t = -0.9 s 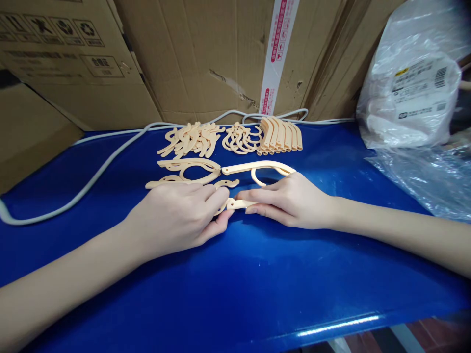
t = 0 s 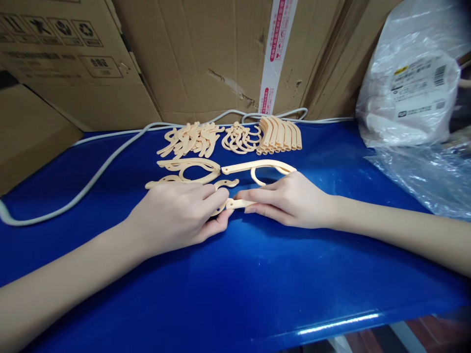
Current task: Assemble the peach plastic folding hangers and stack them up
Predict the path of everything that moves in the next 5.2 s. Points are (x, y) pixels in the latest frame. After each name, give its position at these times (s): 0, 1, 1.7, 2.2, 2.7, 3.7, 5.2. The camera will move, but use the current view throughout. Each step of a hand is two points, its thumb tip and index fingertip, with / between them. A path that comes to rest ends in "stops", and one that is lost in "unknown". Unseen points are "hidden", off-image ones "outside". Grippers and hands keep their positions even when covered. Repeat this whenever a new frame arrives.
peach folding hanger: (265, 183) (264, 169) (251, 171) (255, 183) (259, 183) (260, 180) (249, 191)
small peach hanger clip: (219, 209) (215, 204) (213, 200) (225, 193) (235, 186) (242, 196) hidden
left hand: (225, 204)/(208, 213) (225, 196)/(211, 207) (223, 193)/(206, 201) (227, 228)/(229, 230) (227, 218)/(242, 214) (241, 223)/(240, 210) (233, 214)/(243, 213)
right hand: (248, 208)/(234, 197) (252, 198)/(245, 186) (260, 158)/(253, 169) (256, 166)/(249, 176) (261, 160)/(251, 168) (261, 160)/(248, 152) (270, 182)/(255, 180)

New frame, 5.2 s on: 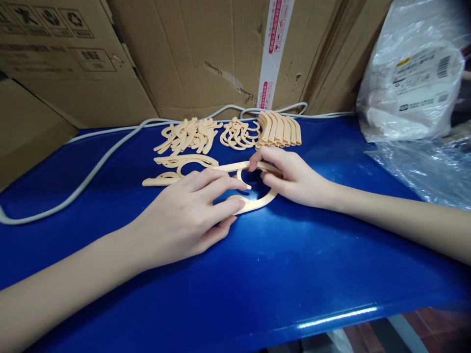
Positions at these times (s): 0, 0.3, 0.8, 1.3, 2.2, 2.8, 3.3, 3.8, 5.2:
peach folding hanger: (247, 186) (253, 192) (259, 211) (267, 219) (245, 202) (247, 194) (243, 190) (234, 187) (240, 185)
small peach hanger clip: (226, 177) (226, 177) (226, 177) (235, 172) (290, 178) (286, 171) (266, 168) (268, 174) (275, 189)
left hand: (230, 210)/(241, 209) (233, 212)/(241, 209) (236, 231)/(245, 229) (244, 242)/(259, 235) (239, 185)/(238, 188) (257, 217)/(251, 200) (252, 214)/(246, 212) (244, 208)/(237, 207) (245, 204)/(248, 204)
right hand: (268, 176)/(253, 175) (268, 182)/(253, 182) (245, 177)/(238, 174) (246, 169)/(247, 170) (279, 187)/(270, 179) (286, 174)/(277, 179) (271, 170)/(265, 176) (272, 178)/(266, 181) (272, 196)/(260, 187)

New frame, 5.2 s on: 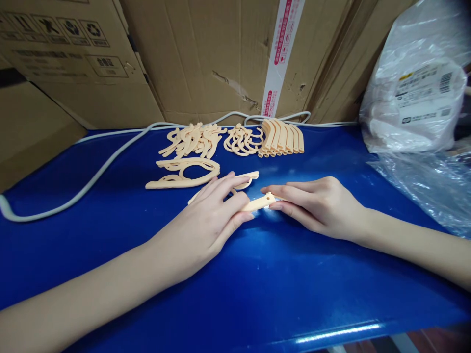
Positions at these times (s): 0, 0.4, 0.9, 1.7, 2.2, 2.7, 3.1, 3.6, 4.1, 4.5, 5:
peach folding hanger: (244, 193) (246, 194) (247, 197) (247, 201) (244, 225) (243, 219) (244, 225) (244, 215) (244, 211) (244, 210) (260, 212)
small peach hanger clip: (278, 199) (280, 203) (283, 207) (285, 213) (310, 256) (289, 218) (256, 237) hidden hidden hidden hidden
left hand: (249, 213)/(251, 212) (250, 212)/(250, 216) (250, 215)/(251, 215) (251, 219)/(249, 224) (245, 215)/(252, 197) (245, 210)/(248, 196) (245, 207)/(248, 192) (242, 212)/(248, 192) (246, 215)/(248, 198) (220, 200)/(247, 197) (236, 211)/(251, 189)
right hand: (275, 206)/(263, 196) (276, 207)/(266, 193) (273, 210)/(263, 198) (273, 217)/(268, 206) (284, 279)/(292, 241) (279, 248)/(270, 207) (279, 295)/(259, 251) (274, 248)/(251, 238) (274, 221)/(257, 223) (274, 206)/(271, 209) (265, 241)/(271, 206)

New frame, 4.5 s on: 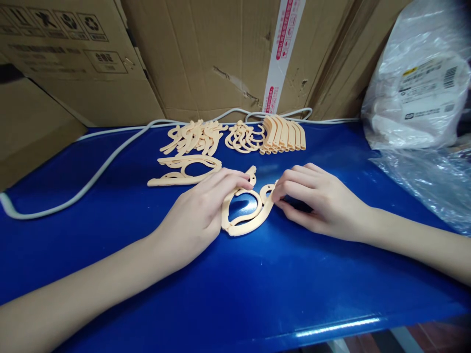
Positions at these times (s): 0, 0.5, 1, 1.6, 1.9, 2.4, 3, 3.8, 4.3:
peach folding hanger: (248, 205) (265, 207) (270, 209) (260, 221) (258, 224) (260, 208) (234, 176) (194, 163) (194, 164)
left hand: (224, 195)/(251, 192) (240, 206)/(255, 184) (248, 219)/(262, 185) (255, 231)/(260, 183) (257, 259)/(263, 197) (258, 234)/(263, 183) (238, 198)/(236, 145) (196, 178)/(195, 146) (193, 178)/(194, 147)
right hand: (279, 201)/(275, 204) (271, 236)/(275, 201) (281, 245)/(276, 228) (286, 241)/(268, 213) (283, 214)/(274, 203) (283, 202)/(294, 216) (284, 186)/(273, 188) unknown

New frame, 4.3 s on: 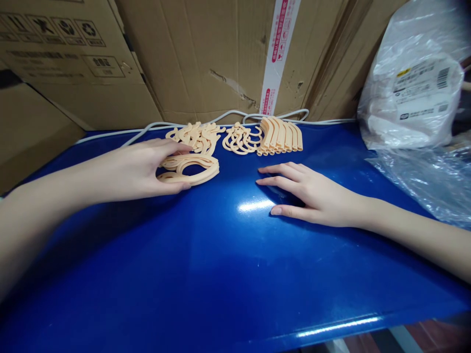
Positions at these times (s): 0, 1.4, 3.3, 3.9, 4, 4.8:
peach folding hanger: (190, 167) (184, 169) (182, 168) (181, 169) (181, 169) (172, 167)
peach folding hanger: (190, 176) (190, 176) (190, 176) (181, 178) (181, 178) (172, 176)
left hand: (188, 181)/(190, 150) (171, 181)/(180, 151) (135, 165)/(134, 139) (163, 183)/(172, 143) (162, 182)/(171, 143) (155, 179)/(161, 144)

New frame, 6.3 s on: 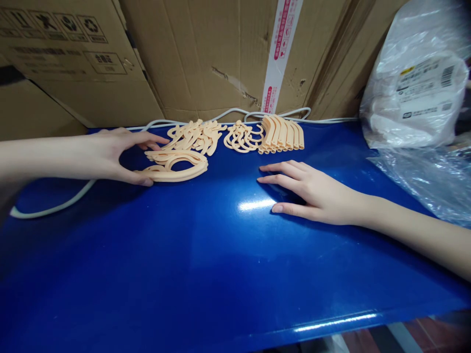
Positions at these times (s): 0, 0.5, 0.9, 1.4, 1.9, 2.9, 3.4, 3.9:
left hand: (156, 176)/(163, 142) (150, 173)/(155, 140) (152, 175)/(159, 145) (153, 176)/(158, 144) (160, 178)/(159, 144) (237, 214)/(244, 184) (231, 210)/(240, 182) (229, 210)/(238, 183)
right hand: (272, 213)/(258, 184) (272, 212)/(257, 183) (272, 212)/(257, 183) (272, 212)/(257, 183) (271, 213)/(257, 183) (269, 210)/(255, 181) (294, 123)/(297, 120) (288, 130)/(298, 124)

